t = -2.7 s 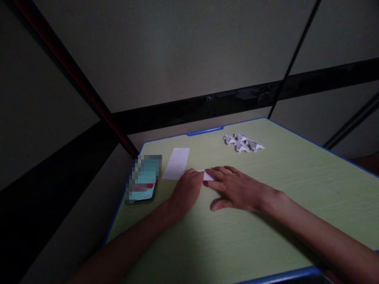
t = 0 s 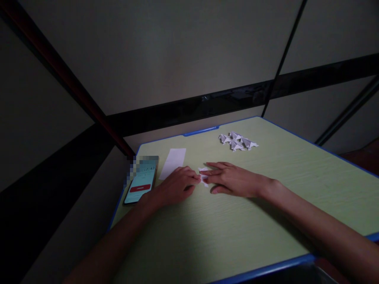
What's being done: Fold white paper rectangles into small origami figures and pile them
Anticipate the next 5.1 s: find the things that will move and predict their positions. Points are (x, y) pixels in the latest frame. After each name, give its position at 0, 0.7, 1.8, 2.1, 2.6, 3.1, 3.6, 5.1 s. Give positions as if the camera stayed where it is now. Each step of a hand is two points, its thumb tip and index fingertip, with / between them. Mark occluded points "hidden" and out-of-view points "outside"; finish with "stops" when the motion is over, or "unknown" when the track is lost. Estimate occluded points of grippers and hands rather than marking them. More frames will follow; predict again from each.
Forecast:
left hand: (194, 186)/(203, 186) (195, 193)/(206, 183) (208, 203)/(206, 183) (198, 200)/(197, 185) (207, 199)/(210, 178) (207, 198)/(211, 178) (206, 197)/(210, 178) (204, 194)/(204, 175)
right hand: (213, 194)/(203, 184) (214, 192)/(206, 183) (213, 189)/(206, 182) (213, 190)/(206, 183) (211, 171)/(209, 170) (210, 172)/(212, 170) (212, 173)/(210, 172) (212, 176)/(212, 179)

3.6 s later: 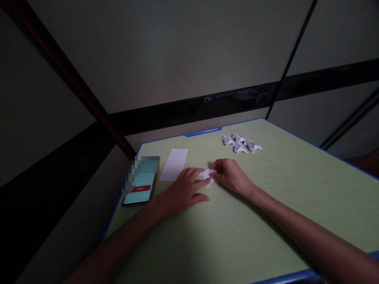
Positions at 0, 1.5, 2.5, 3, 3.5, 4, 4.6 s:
right hand: (213, 175)/(212, 174) (213, 178)/(213, 182) (223, 182)/(218, 187) (215, 192)/(215, 185) (211, 190)/(207, 175) (216, 193)/(227, 188) (211, 174)/(216, 176)

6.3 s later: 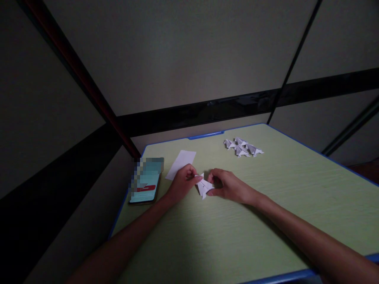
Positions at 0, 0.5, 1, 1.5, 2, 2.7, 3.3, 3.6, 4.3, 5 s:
small white origami figure: (204, 186) (226, 147) (234, 151) (232, 153) stops
white paper rectangle: (180, 163) (185, 160) (184, 162) (208, 177) (209, 181) (212, 189) (199, 164) (206, 167) (207, 170) (206, 171)
left hand: (201, 177)/(196, 177) (190, 166)/(190, 168) (186, 169)/(186, 165) (210, 191)/(214, 179) (211, 198)/(208, 169) (209, 178)/(204, 169) (198, 169)/(195, 165) (207, 179)/(206, 168) (205, 171)/(207, 171) (203, 168)/(206, 176)
right hand: (208, 194)/(211, 186) (234, 151)/(236, 156) (245, 152)/(247, 158) (212, 176)/(213, 158) (214, 181)/(214, 158) (215, 166)/(218, 145) (211, 179)/(211, 177) (214, 165)/(216, 168) stops

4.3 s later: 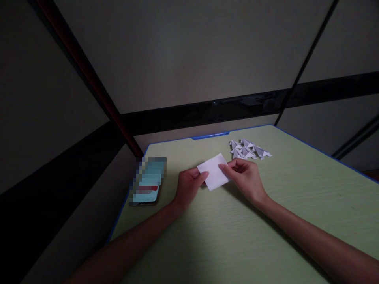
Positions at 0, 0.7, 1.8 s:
left hand: (211, 173)/(213, 173) (209, 170)/(212, 177) (206, 170)/(206, 182)

